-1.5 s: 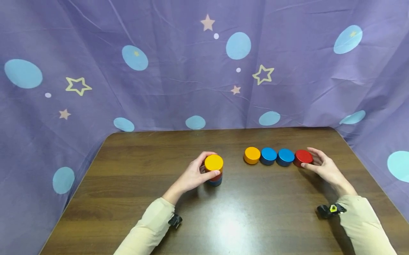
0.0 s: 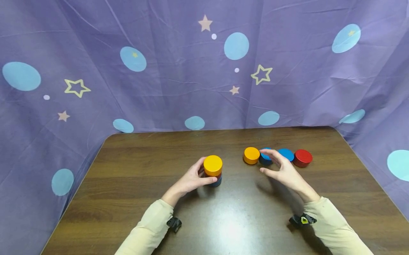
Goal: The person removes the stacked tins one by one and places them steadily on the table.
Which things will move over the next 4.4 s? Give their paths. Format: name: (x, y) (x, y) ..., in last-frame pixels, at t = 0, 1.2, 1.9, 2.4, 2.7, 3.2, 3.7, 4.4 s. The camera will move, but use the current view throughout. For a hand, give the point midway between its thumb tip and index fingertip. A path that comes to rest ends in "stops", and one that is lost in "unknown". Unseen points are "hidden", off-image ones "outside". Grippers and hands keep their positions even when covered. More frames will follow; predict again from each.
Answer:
yellow round tin: (213, 166) (213, 166) (216, 165) (229, 161) (237, 160) (254, 160) (272, 158) (296, 162)
right hand: (256, 160) (212, 164) (211, 163) (223, 160) (231, 158) (250, 158) (268, 157) (291, 159)

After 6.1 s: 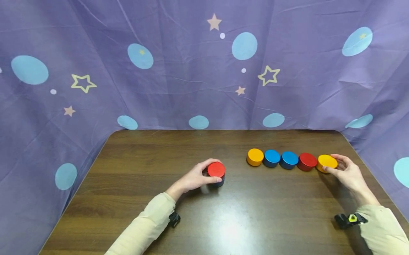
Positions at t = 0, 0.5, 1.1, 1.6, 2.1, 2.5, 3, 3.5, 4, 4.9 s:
red round tin: (216, 171) (216, 171) (216, 171) (216, 171) (216, 171) (216, 171) (216, 171) (216, 172) (229, 171) (252, 171)
right hand: (320, 161) (321, 161) (316, 149) (284, 154) (254, 162) (236, 167) (217, 172) (212, 170) (224, 170) (248, 170)

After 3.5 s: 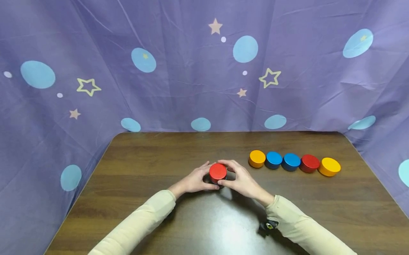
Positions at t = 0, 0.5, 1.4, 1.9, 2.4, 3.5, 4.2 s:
red round tin: (218, 174) (230, 173) (254, 173) (265, 174) (274, 175) stops
blue round tin: (219, 185) (219, 185) (219, 185) (219, 185) (219, 185) (223, 179) (231, 169)
right hand: (214, 172) (226, 172) (250, 172) (260, 173) (270, 173) (278, 170) (289, 177)

